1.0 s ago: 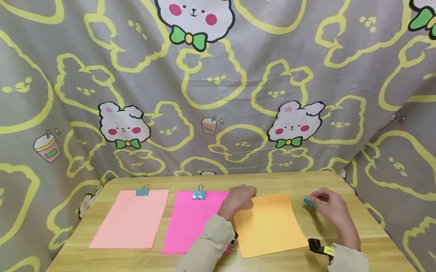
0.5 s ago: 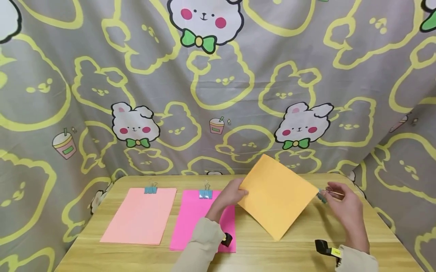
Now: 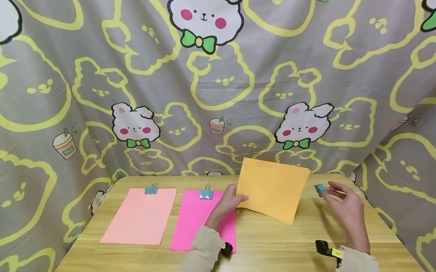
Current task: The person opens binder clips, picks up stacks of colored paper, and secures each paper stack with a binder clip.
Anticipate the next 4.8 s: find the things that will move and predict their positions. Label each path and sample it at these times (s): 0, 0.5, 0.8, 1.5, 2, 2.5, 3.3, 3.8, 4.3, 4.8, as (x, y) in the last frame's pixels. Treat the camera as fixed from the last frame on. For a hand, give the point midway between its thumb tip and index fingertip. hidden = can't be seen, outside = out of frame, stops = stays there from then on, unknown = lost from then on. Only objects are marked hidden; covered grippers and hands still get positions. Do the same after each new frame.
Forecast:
orange paper stack: (272, 189) (270, 188) (269, 190) (270, 196) (270, 190) (279, 207) (264, 187) (261, 185) (264, 188) (266, 189)
blue binder clip: (321, 190) (319, 188) (319, 187) (317, 189) (317, 188) (317, 189) (316, 190) (310, 187) (307, 186) (303, 189)
left hand: (251, 195) (249, 194) (250, 196) (249, 200) (250, 196) (256, 204) (246, 198) (242, 195) (244, 197) (245, 197)
right hand: (328, 189) (326, 189) (325, 189) (325, 188) (325, 188) (325, 189) (324, 189) (320, 186) (318, 185) (315, 188)

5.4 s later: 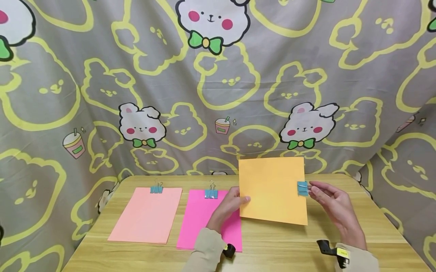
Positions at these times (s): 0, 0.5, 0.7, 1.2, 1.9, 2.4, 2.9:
orange paper stack: (272, 190) (273, 189) (274, 188) (276, 199) (291, 219) (291, 226) (287, 232)
blue binder clip: (303, 188) (301, 188) (303, 187) (303, 191) (304, 193) (300, 199) (291, 203)
left hand: (253, 197) (253, 197) (254, 197) (250, 190) (256, 210) (260, 213) (241, 205)
right hand: (314, 188) (312, 187) (313, 186) (312, 186) (312, 185) (305, 191) (292, 195)

